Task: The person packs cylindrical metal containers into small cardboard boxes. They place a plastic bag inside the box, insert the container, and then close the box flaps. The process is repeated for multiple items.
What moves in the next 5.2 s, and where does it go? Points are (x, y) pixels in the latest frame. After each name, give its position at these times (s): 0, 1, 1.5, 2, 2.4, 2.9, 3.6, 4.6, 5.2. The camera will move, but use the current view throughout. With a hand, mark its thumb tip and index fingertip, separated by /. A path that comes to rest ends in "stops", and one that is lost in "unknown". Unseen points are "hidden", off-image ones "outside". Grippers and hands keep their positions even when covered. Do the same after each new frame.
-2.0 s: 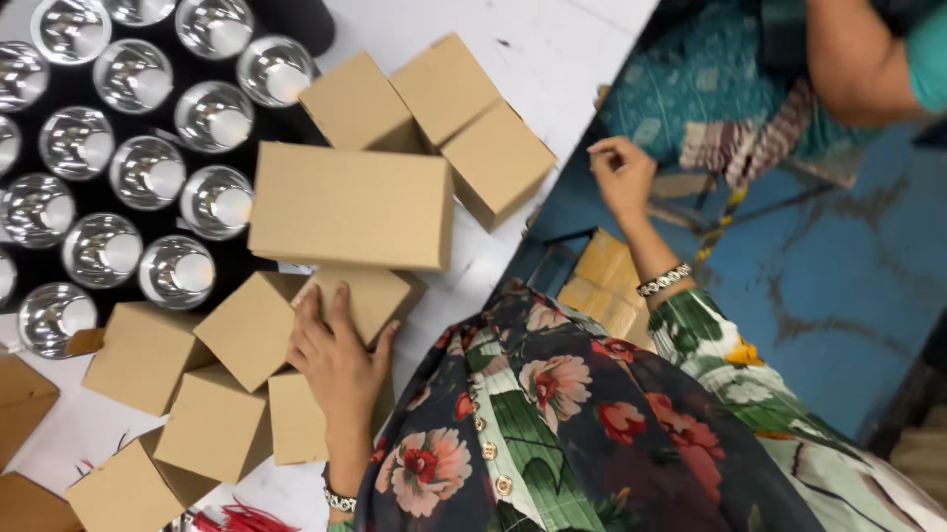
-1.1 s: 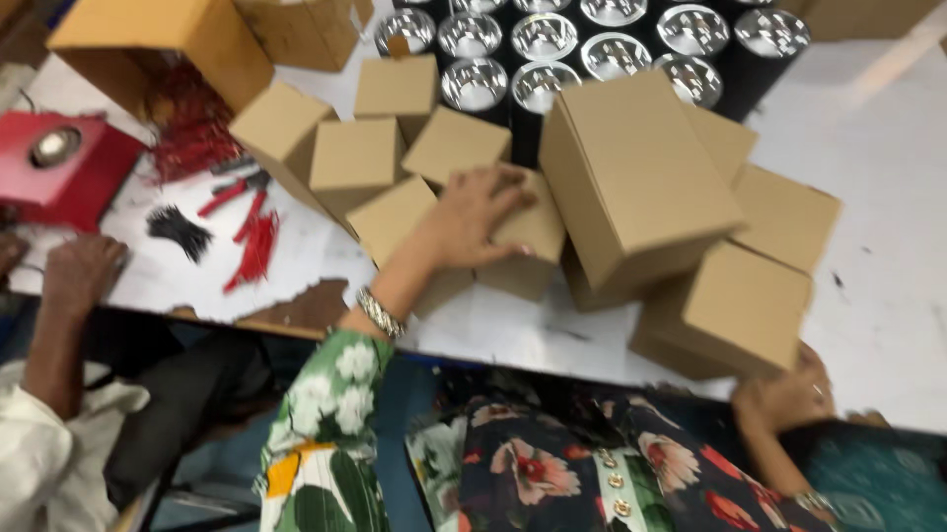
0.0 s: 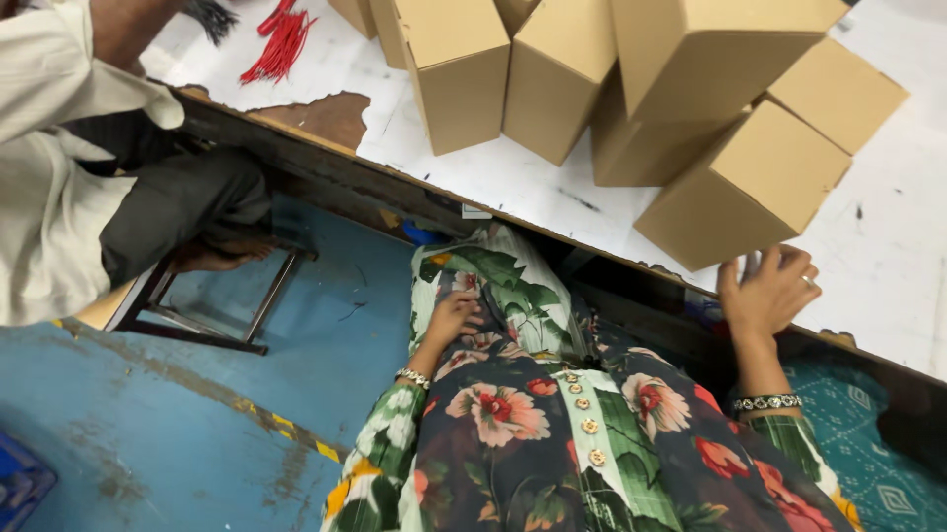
small brown cardboard box: (718, 52) (718, 52) (718, 52) (718, 52) (718, 52) (718, 52) (500, 115) (639, 200) (635, 194)
small brown cardboard box: (744, 188) (744, 188) (733, 203) (662, 196) (700, 178) (700, 178) (772, 228) (880, 166) (880, 166)
small brown cardboard box: (836, 95) (836, 95) (820, 110) (750, 109) (837, 72) stops
left hand: (482, 295)/(483, 287) (508, 306)/(505, 303) (564, 280)/(564, 229) (611, 240)/(581, 174) (584, 243)/(559, 192) (569, 210)/(542, 153) (407, 203)/(326, 111) (573, 240)/(621, 171) (670, 239)/(689, 154)
right hand: (730, 260)/(758, 254) (732, 266)/(758, 258) (835, 161)/(797, 146) (756, 163)/(732, 153) (718, 132)/(814, 44) (691, 211)/(764, 119) (748, 269)/(849, 237) (625, 273)/(699, 212) (611, 261)/(674, 222)

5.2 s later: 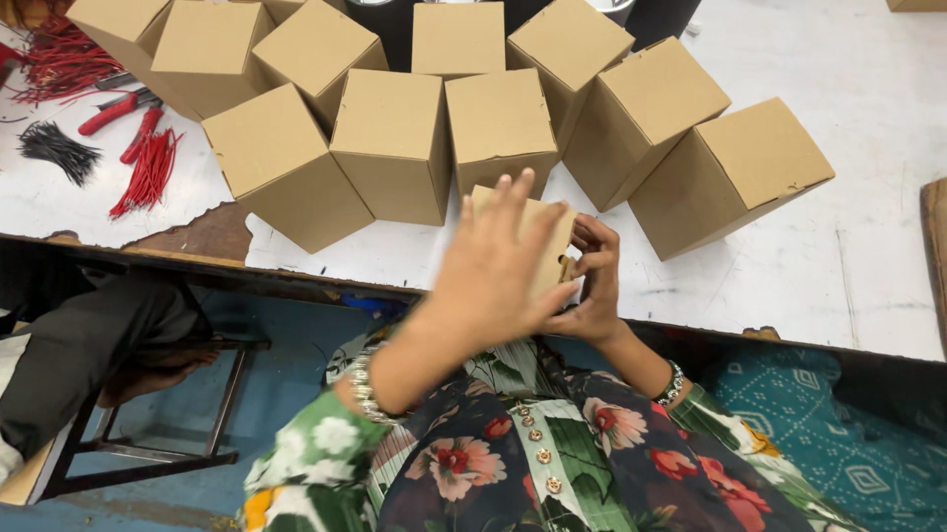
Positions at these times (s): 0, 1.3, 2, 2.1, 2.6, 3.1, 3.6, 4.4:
small brown cardboard box: (521, 251) (491, 268) (486, 270) (497, 273) (494, 263) (486, 278) (482, 293) (454, 279)
clear plastic bag: hidden hidden (490, 277) (490, 277) (496, 288) (490, 264) (490, 255) (525, 203)
left hand: (565, 288)/(558, 205) (439, 318)/(425, 275) (485, 339)/(485, 341) (496, 344)/(484, 343) (483, 251)/(482, 238) (488, 201)/(467, 188) (467, 199)/(438, 173) (467, 351)/(471, 284)
right hand: (526, 314)/(574, 262) (486, 350)/(551, 272) (512, 226)/(523, 209) (550, 198)/(550, 201) (566, 207)/(542, 213) (562, 215)/(574, 169) (543, 273)/(527, 272) (571, 205)/(587, 189)

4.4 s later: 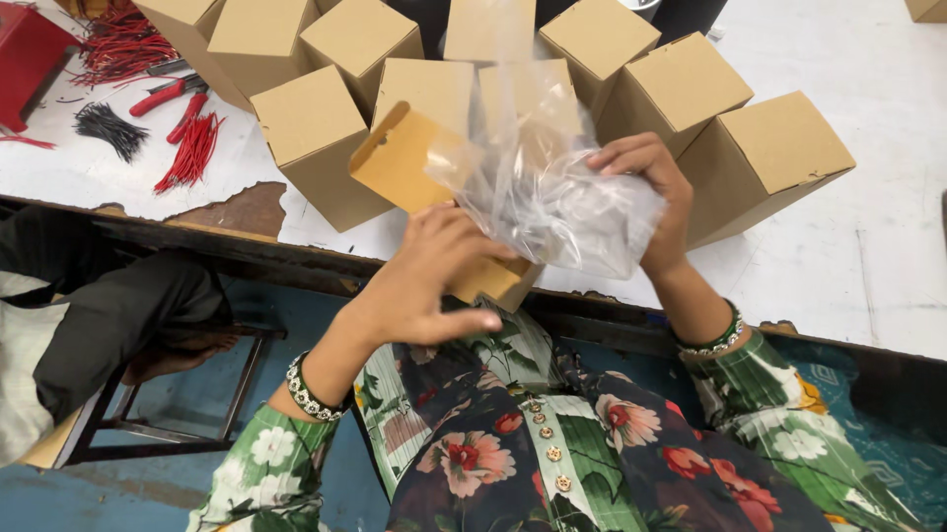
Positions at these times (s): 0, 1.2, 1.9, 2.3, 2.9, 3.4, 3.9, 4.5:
small brown cardboard box: (481, 251) (513, 217) stops
black cylindrical metal container: hidden outside outside outside outside (656, 237) (636, 225) (687, 222)
clear plastic bag: (550, 185) (530, 201) (528, 226) (527, 227) (529, 224) (507, 191) (513, 191) (533, 182)
left hand: (490, 323)/(496, 257) (485, 163)/(479, 167) (508, 199)/(488, 171) (505, 198)/(490, 176) (502, 192)/(485, 177) (475, 160)/(457, 160) (472, 161)/(456, 158) (468, 145)/(469, 124)
right hand: (595, 186)/(611, 171) (541, 262)/(523, 234) (629, 39)/(626, 4) outside (923, 216)/outside (681, 274)/(703, 259) (586, 280)/(654, 229) (716, 283)/(672, 225)

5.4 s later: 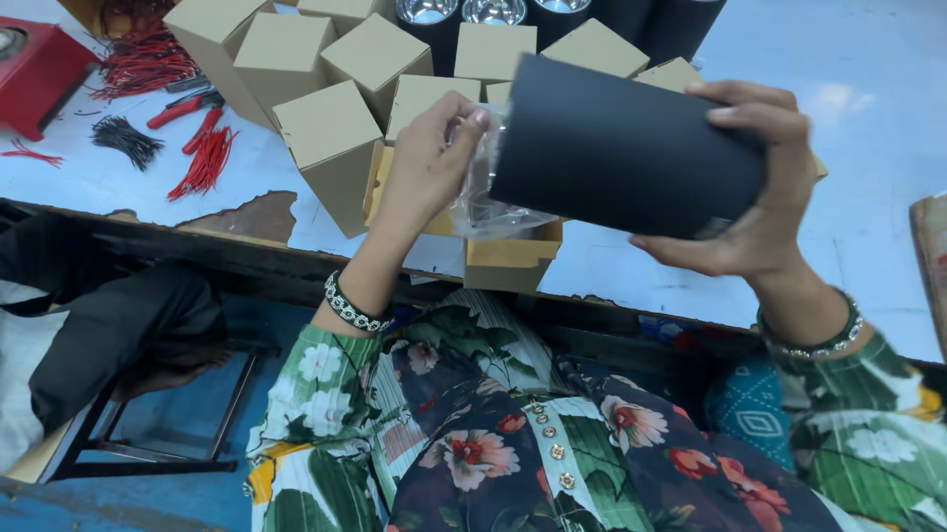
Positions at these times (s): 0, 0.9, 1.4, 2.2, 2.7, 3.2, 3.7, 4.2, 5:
small brown cardboard box: (511, 236) (511, 236) (511, 236) (511, 236) (539, 213) (539, 210) (536, 211) (535, 215) (546, 222)
black cylindrical metal container: (629, 151) (533, 172) (544, 177) (572, 188) stops
clear plastic bag: (485, 185) (499, 192) (505, 188) (533, 229) (533, 229) (533, 229) (533, 229) hidden hidden
left hand: (484, 114)/(476, 128) (503, 91)/(506, 112) (518, 102)/(522, 123) (537, 144)/(538, 117) (583, 190)/(584, 179) (534, 171)/(552, 161) (562, 163)/(555, 160) (572, 179)/(569, 173) (577, 197)/(588, 193)
right hand: (635, 227)/(718, 119) (581, 201)/(502, 142) (582, 228)/(509, 157) (589, 172)/(593, 148) (575, 206)/(592, 176) (576, 205)/(586, 181) (572, 210)/(583, 177) (575, 213)/(589, 175) (597, 232)/(598, 179)

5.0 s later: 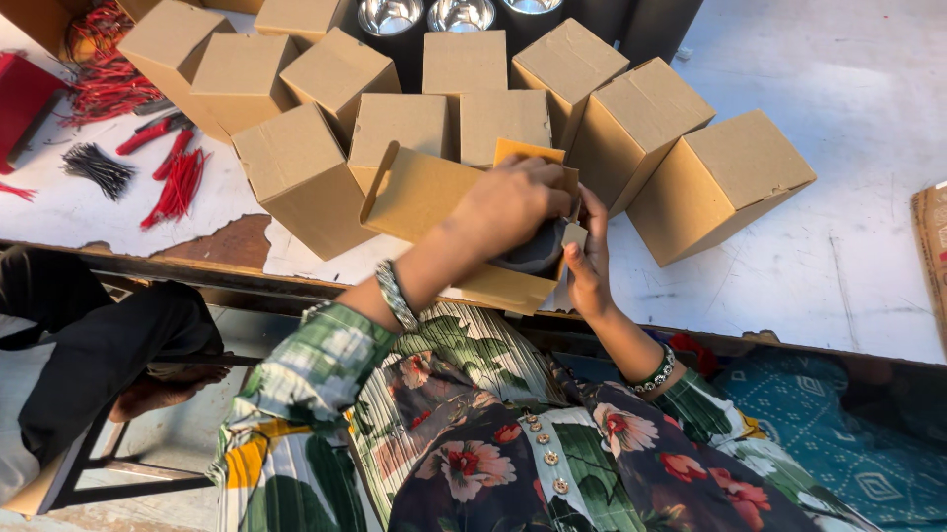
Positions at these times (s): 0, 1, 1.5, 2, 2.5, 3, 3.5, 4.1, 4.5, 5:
small brown cardboard box: (518, 244) (530, 233) (521, 229) (521, 230) (512, 253) (814, 361) (842, 230) (828, 82) stops
small brown cardboard box: (721, 185) (721, 185) (721, 185) (721, 185) (721, 185) (721, 185) (721, 185) (721, 185) (721, 183) (659, 187)
left hand: (555, 211)/(566, 205) (560, 288)/(554, 237) (557, 305)/(555, 247) (556, 305)/(550, 243) (533, 329)/(535, 283) (412, 314)/(418, 293) (430, 346)/(427, 321) (462, 323)/(461, 301) (452, 339)/(450, 317) (456, 347)/(455, 325)
right hand: (576, 247)/(578, 188) (557, 301)/(582, 271) (554, 288)/(577, 259) (553, 286)/(566, 257) (546, 311)/(464, 236) (804, 429)/(940, 376) (756, 277)/(869, 270) (800, 135)/(937, 87) (688, 231)/(793, 173) (658, 240)/(717, 163)

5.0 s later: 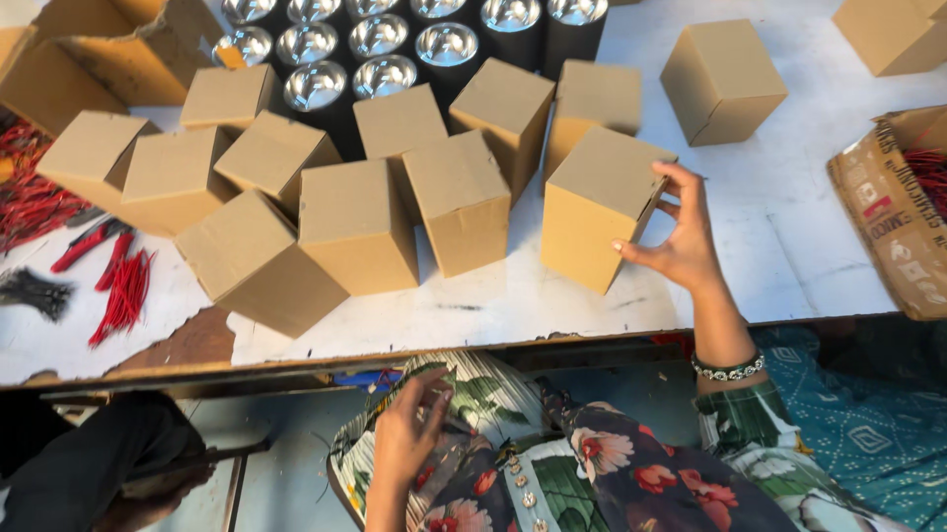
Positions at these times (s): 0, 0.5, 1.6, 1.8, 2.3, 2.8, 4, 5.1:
small brown cardboard box: (604, 207) (512, 293) (508, 328) (498, 332) (476, 309) (468, 302) stops
clear plastic bag: hidden hidden hidden hidden hidden (464, 304) (449, 268) (461, 294)
left hand: (446, 396)/(440, 374) (479, 337)/(460, 301) (372, 301)/(388, 263) (415, 310)/(406, 285) (487, 344)/(474, 307) (507, 370)/(483, 357) (366, 236)/(359, 236) (430, 268)/(414, 242)
right hand: (615, 251)/(651, 171) (551, 335)/(537, 257) (543, 379)/(591, 295) (541, 385)/(594, 293) (501, 351)/(538, 265) (517, 317)/(508, 253) (512, 240)/(515, 190) (487, 286)/(460, 280)

